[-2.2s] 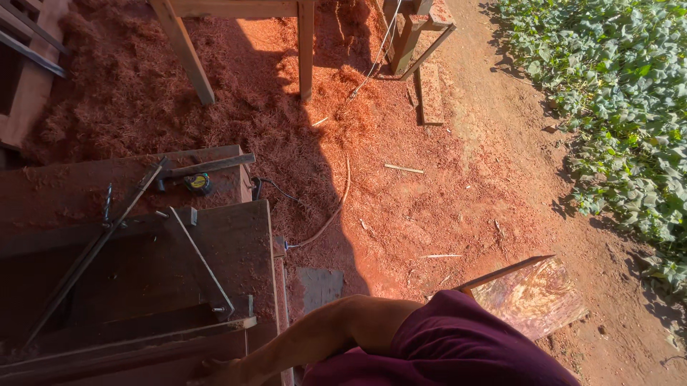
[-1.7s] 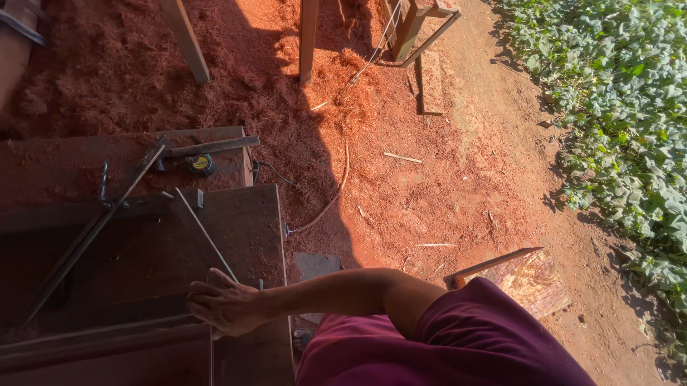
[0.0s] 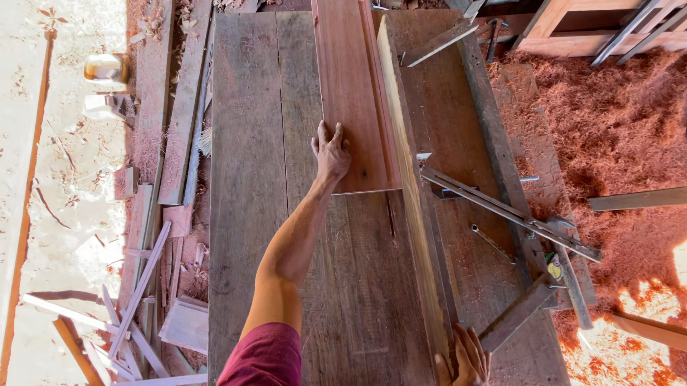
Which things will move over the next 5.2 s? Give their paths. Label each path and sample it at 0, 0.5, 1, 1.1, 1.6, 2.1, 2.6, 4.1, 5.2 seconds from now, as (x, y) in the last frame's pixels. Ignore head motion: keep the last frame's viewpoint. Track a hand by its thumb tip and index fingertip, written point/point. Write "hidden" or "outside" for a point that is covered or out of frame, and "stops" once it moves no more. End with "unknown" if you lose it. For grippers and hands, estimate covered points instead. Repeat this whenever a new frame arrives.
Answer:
reddish wooden door panel: (352, 80) (348, 48) (322, 83) (308, 113) (273, 272) outside outside (402, 365) (385, 271)
left hand: (344, 141)/(339, 124) (329, 86)/(321, 71) (279, 132)/(268, 116) (276, 160)/(251, 149) (263, 348)/(255, 353) outside outside outside/(377, 377) (400, 314)/(364, 278)

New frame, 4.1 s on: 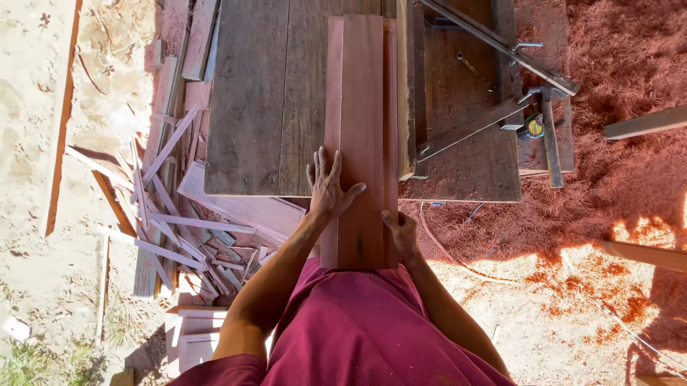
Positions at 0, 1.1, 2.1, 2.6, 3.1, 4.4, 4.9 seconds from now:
reddish wooden door panel: (361, 142) (358, 66) outside hidden hidden (249, 40) (250, 73)
long thin wood strip: hidden hidden hidden hidden outside outside (196, 52)
left hand: (368, 186)/(339, 152) (366, 105)/(341, 76) outside unknown
right hand: (375, 209)/(378, 212) (421, 171)/(433, 163) (400, 119)/(417, 108) (400, 131)/(419, 128) (399, 131)/(422, 130) outside (231, 84)/(235, 55)

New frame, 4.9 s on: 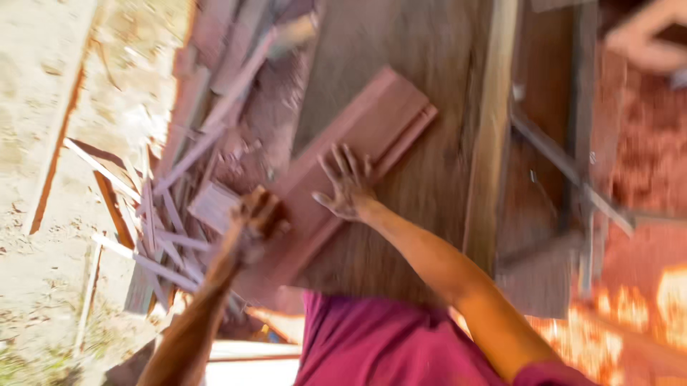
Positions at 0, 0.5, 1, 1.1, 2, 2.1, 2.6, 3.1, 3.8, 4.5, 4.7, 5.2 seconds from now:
reddish wooden door panel: (333, 182) (329, 204) (347, 155) (349, 150) (360, 117) (362, 113) (365, 101) (372, 77) (378, 22) (334, 177) (344, 176) (357, 149)
left hand: (287, 229)/(278, 197) (224, 242)/(191, 240) (236, 157)/(221, 159) (241, 152)/(226, 151) (257, 109)/(225, 86) (257, 106)/(225, 84) (261, 91)/(231, 70) (266, 64)/(238, 44) (258, 22)/(225, 33) (195, 169)/(196, 178) (223, 173)/(191, 149) (247, 141)/(220, 115)
right hand: (315, 197)/(320, 161) (332, 247)/(342, 199) (379, 194)/(395, 164) (381, 191)/(398, 161) (391, 163)/(406, 135) (392, 160)/(407, 132) (394, 146)/(408, 118) (399, 121)/(413, 92) (396, 40)/(404, 16) (356, 156)/(363, 152) (370, 211)/(384, 175) (394, 197)/(405, 164)

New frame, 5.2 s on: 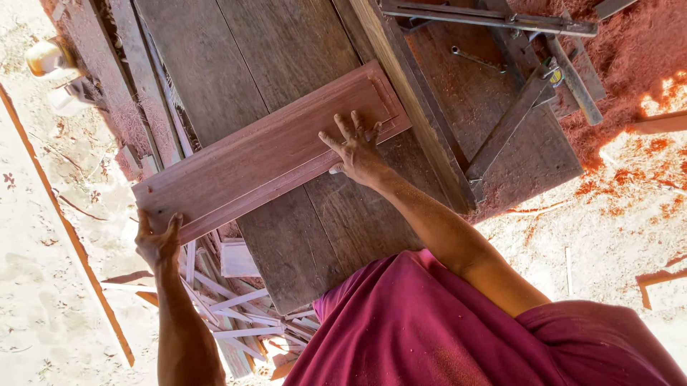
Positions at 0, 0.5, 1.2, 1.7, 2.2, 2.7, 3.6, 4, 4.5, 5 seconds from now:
reddish wooden door panel: (273, 151) (263, 126) (246, 86) (230, 54) (208, 85) (278, 203) (297, 271) (292, 229) (280, 166) (269, 141)
left hand: (180, 212)/(143, 207) (169, 179)/(134, 174) (152, 139)/(119, 133) (142, 115)/(108, 111) (162, 211)/(173, 241) (314, 306)/(338, 314) (272, 345)/(262, 355) (238, 307)/(191, 318) (211, 227)/(161, 218) (200, 203)/(153, 197)
right hand: (333, 169)/(320, 134) (324, 145)/(311, 109) (307, 104)/(293, 67) (286, 63)/(271, 25) (232, 126)/(208, 75) (252, 271)/(261, 201) (345, 289)/(304, 285) (347, 248)/(317, 227) (328, 194)/(323, 142) (320, 169)/(312, 121)

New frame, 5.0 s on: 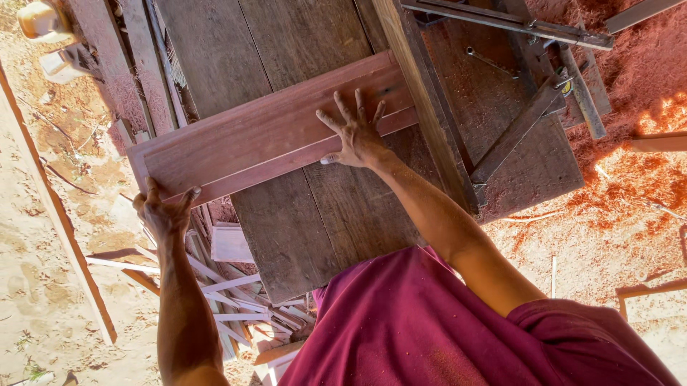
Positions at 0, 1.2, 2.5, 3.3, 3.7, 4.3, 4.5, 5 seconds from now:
reddish wooden door panel: (274, 129) (252, 73) (200, 43) (277, 178) (247, 165) (235, 246) (229, 248) (278, 148)
small reddish wood offcut: hidden hidden hidden (405, 161) (405, 161) (293, 83) (257, 54) (257, 54)
left hand: (198, 187)/(149, 176) (176, 131)/(125, 119) (80, 104)/(78, 150) (167, 244)/(134, 235) (145, 245)/(123, 246) (157, 343)/(141, 352) (137, 328)/(114, 330) (179, 208)/(147, 198)
right hand: (324, 162)/(320, 113) (301, 106)/(296, 50) (209, 38)/(221, 19) (327, 208)/(302, 163) (368, 143)/(385, 116) (299, 97)/(296, 61) (255, 162)/(244, 115) (337, 169)/(328, 144)

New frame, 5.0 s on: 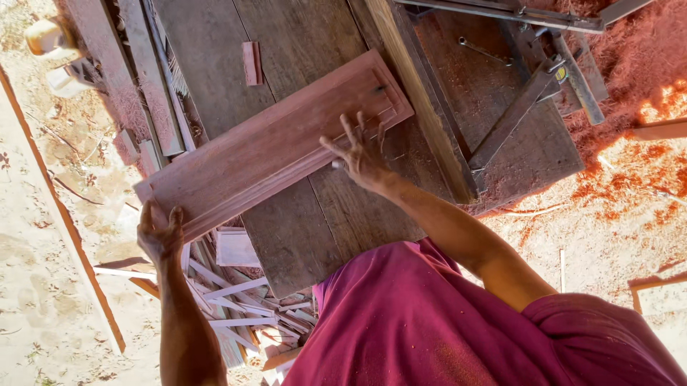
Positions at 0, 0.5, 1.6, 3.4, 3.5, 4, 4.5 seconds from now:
reddish wooden door panel: (275, 147) (275, 126) (257, 82) (215, 191) (232, 238) (309, 168) (293, 200)
left hand: (179, 209)/(148, 199) (175, 168)/(150, 161) (152, 121)/(130, 117) (231, 327)/(257, 342) (274, 360)/(302, 372) (238, 300)/(218, 308) (307, 300)/(299, 291)
right hand: (333, 165)/(323, 140) (337, 141)/(333, 110) (318, 97)/(315, 67) unknown

